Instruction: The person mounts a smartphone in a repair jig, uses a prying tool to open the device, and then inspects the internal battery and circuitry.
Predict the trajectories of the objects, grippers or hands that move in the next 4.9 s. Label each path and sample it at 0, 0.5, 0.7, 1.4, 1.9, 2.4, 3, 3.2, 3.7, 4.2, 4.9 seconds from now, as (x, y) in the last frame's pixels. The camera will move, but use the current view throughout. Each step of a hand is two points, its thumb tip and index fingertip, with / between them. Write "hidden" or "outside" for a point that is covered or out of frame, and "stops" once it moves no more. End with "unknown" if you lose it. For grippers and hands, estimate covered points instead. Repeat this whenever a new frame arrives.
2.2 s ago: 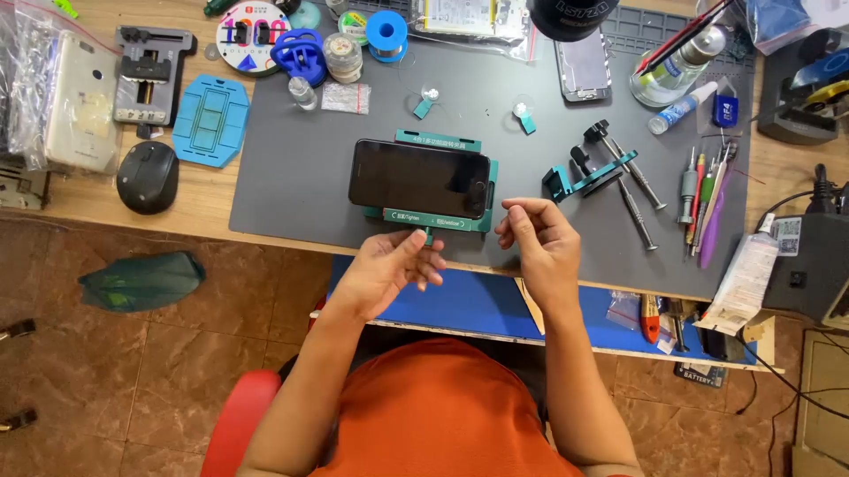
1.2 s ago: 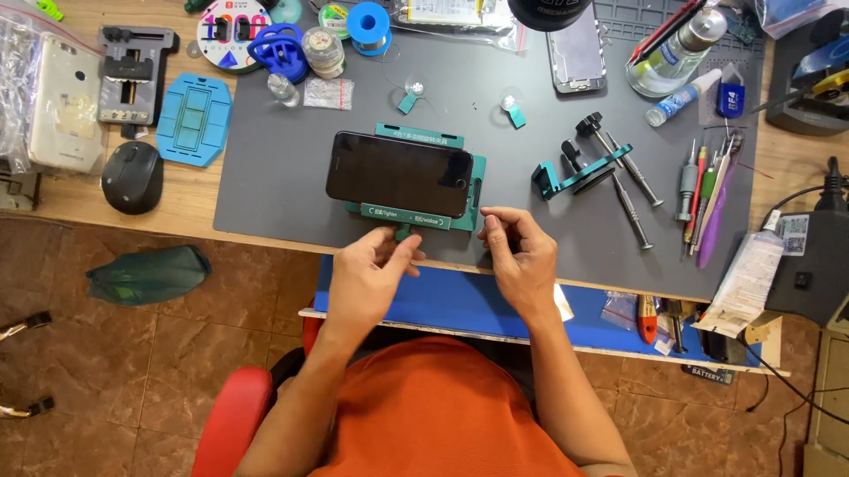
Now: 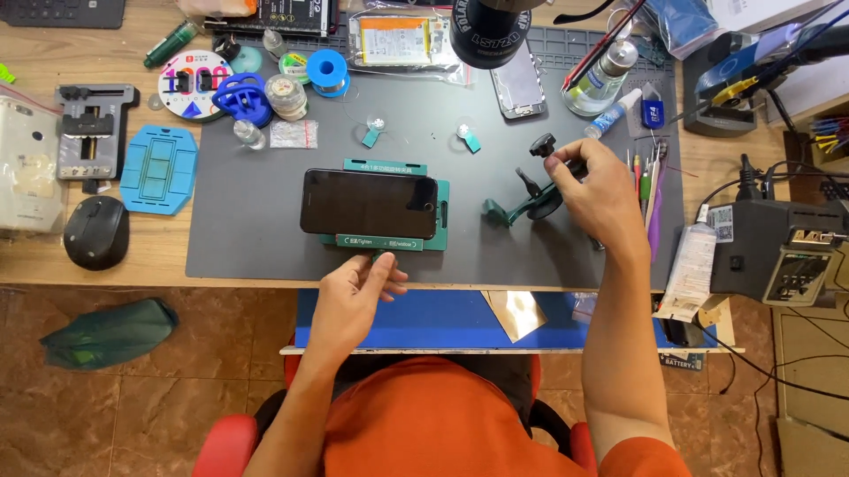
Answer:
teal bracket arm with black suction cup: (537, 201) (521, 230) (516, 233) (507, 236) (523, 209) (461, 157) (437, 160) (433, 159) (429, 157) (432, 159) (426, 153)
long screw with black knob: (547, 150) (559, 206) (551, 215) (543, 222) (578, 176) (490, 116) (459, 109) (450, 108) (452, 107) (448, 105) (443, 90)
left hand: (387, 257)/(397, 268) (384, 255)/(398, 272) (392, 259)/(387, 270) (382, 254)/(397, 269) (411, 270)/(412, 243) (423, 158)/(443, 139) (424, 162)/(434, 157) (417, 163)/(427, 157) (416, 157)/(420, 157) (415, 159)/(426, 158) (441, 179)/(453, 131)
right hand: (546, 166)/(551, 167) (551, 217)/(558, 217) (542, 224)/(549, 225) (533, 236)/(539, 235) (569, 195)/(543, 213) (470, 138)/(451, 147) (413, 133)/(435, 137) (407, 133)/(430, 138) (413, 130)/(434, 138) (409, 130)/(431, 140) (421, 113)/(436, 134)

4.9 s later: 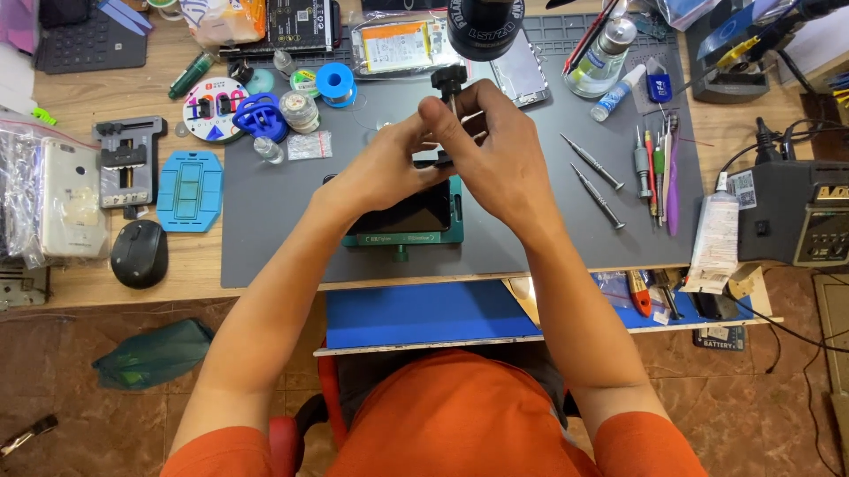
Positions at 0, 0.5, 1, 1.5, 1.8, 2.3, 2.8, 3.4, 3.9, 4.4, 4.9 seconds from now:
teal bracket arm with black suction cup: (438, 146) (431, 120) (438, 122) (447, 110) (457, 110) (440, 107) (410, 140) (416, 191) stops
long screw with black knob: (448, 83) (420, 51) (430, 61) (439, 61) (444, 62) (452, 62) (407, 77) (408, 218) (407, 212) (408, 205) (408, 216)
left hand: (454, 169)/(461, 122) (440, 132)/(448, 101) (448, 101)/(451, 98) (460, 82)/(457, 98) (466, 89)/(463, 106) (445, 91)/(448, 96) (422, 165)/(419, 128) (409, 214)/(416, 198) (409, 222)/(407, 195) (404, 221)/(403, 186) (393, 223)/(400, 191)
right hand: (429, 102)/(445, 124) (487, 112)/(463, 110) (465, 155)/(453, 141) (461, 161)/(460, 150) (461, 164)/(463, 152) (463, 157)/(442, 146) (456, 148)/(427, 144) (474, 152)/(450, 147) (428, 213)/(425, 181) (417, 227)/(418, 181) (419, 242)/(417, 173)

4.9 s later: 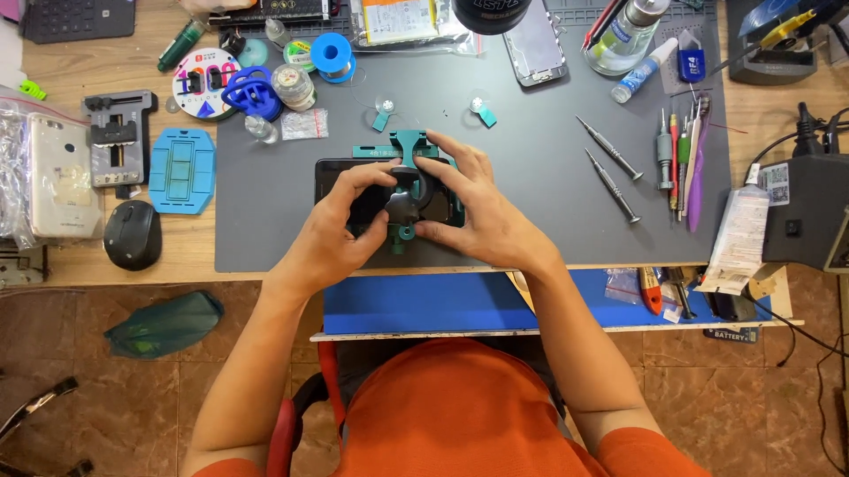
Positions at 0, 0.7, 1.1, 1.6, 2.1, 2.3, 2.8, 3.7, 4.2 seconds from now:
left hand: (385, 215)/(391, 181) (400, 192)/(407, 160) (410, 184)/(413, 170) (395, 187)/(395, 146) (392, 226)/(392, 208) (398, 217)/(409, 207) (423, 215)/(403, 222) (420, 221)/(399, 211) (403, 219)/(410, 215)
right hand: (413, 236)/(412, 160) (432, 239)/(446, 190) (412, 234)/(441, 215) (408, 243)/(435, 213) (421, 211)/(411, 200) (446, 205)/(440, 179) (464, 197)/(458, 180) (419, 233)/(417, 162) (410, 246)/(415, 161)

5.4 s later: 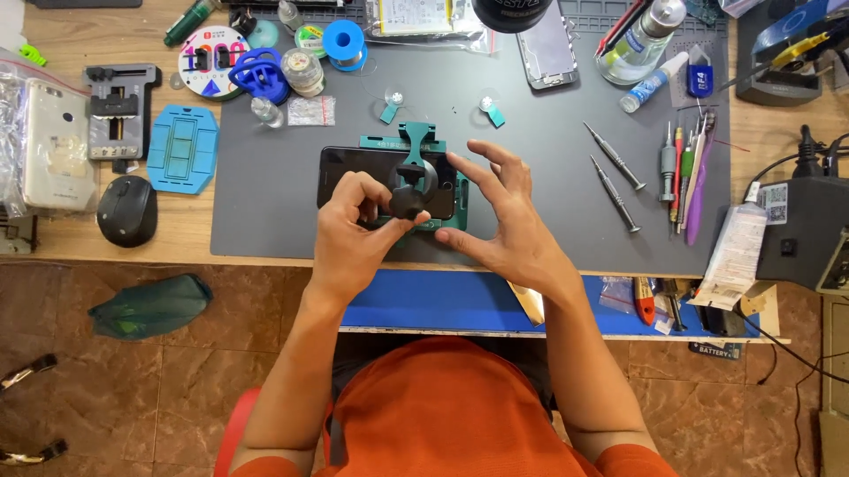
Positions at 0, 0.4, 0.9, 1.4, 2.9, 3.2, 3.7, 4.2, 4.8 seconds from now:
long screw with black knob: (406, 203) (405, 202) (411, 203) (412, 204) (410, 202) (395, 192) (310, 195) (332, 229) (381, 210)
left hand: (417, 213)/(398, 205) (418, 219)/(411, 185) (401, 211)/(405, 206) (415, 208)/(403, 209) (419, 222)/(423, 193) (423, 204)/(394, 204) (338, 192)/(345, 177) (350, 203)/(362, 188) (388, 203)/(399, 168)
right hand: (434, 240)/(447, 157) (434, 219)/(437, 169) (449, 149)/(427, 132) (425, 188)/(413, 161) (425, 182)/(422, 173) (421, 185)/(422, 173) (403, 180)/(405, 164) (403, 182)/(409, 169) (423, 151)/(420, 130)

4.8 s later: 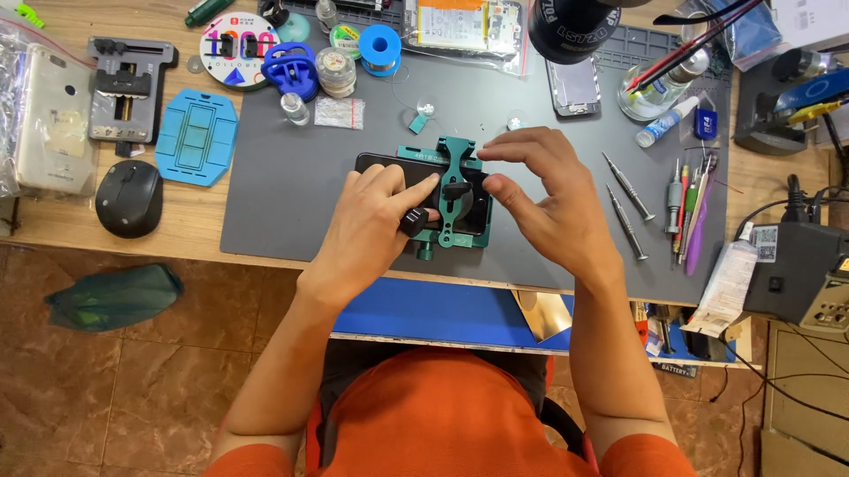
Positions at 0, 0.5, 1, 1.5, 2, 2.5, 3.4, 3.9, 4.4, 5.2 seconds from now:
long screw with black knob: (414, 221) (420, 217) (421, 217) (419, 213) (431, 210) (449, 226) (436, 223) (441, 225) (455, 233) (452, 227)
left hand: (420, 215)/(438, 181) (418, 212)/(435, 180) (410, 215)/(436, 175) (429, 216)/(437, 176) (424, 219)/(444, 207) (442, 227)/(454, 220) (439, 235)/(450, 222) (448, 233)/(458, 227) (440, 242)/(454, 228) (451, 237)/(443, 237)
right hand: (485, 172)/(481, 151) (443, 177)/(443, 127) (440, 144)/(437, 127) (436, 137)/(434, 128) (457, 136)/(463, 114) (504, 142)/(512, 122) (539, 178)/(534, 164) (569, 193)/(563, 181) (531, 243)/(512, 216) (486, 233)/(475, 231)

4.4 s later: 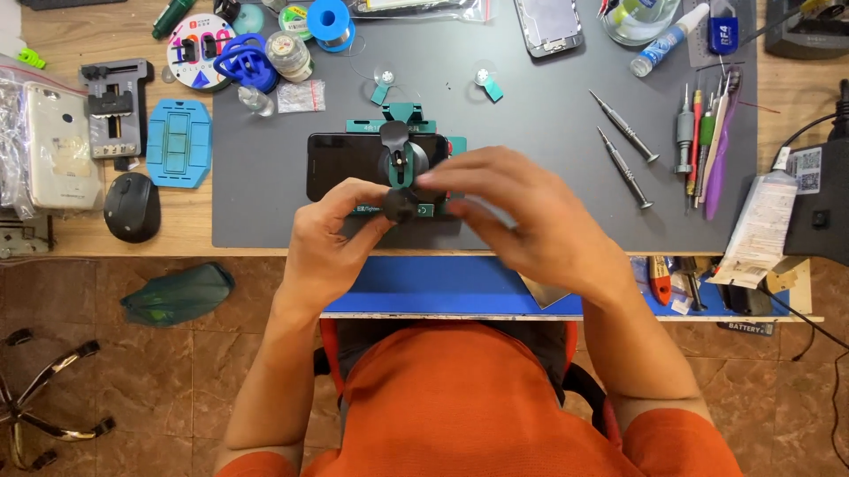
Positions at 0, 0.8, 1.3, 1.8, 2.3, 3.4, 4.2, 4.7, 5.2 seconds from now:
left hand: (387, 216)/(394, 199) (394, 209)/(385, 210) (391, 216)/(382, 219) (390, 221)/(386, 214) (398, 219)/(390, 212) (365, 228)/(356, 211) (377, 258)/(409, 220) (375, 264)/(399, 215) (367, 262)/(400, 215)
right hand: (460, 206)/(425, 179) (419, 200)/(404, 200) (440, 213)/(397, 232) (377, 260)/(357, 166) (368, 236)/(442, 205) (392, 222)/(378, 185) (391, 213)/(417, 220) (393, 209)/(408, 212) (401, 209)/(412, 214)

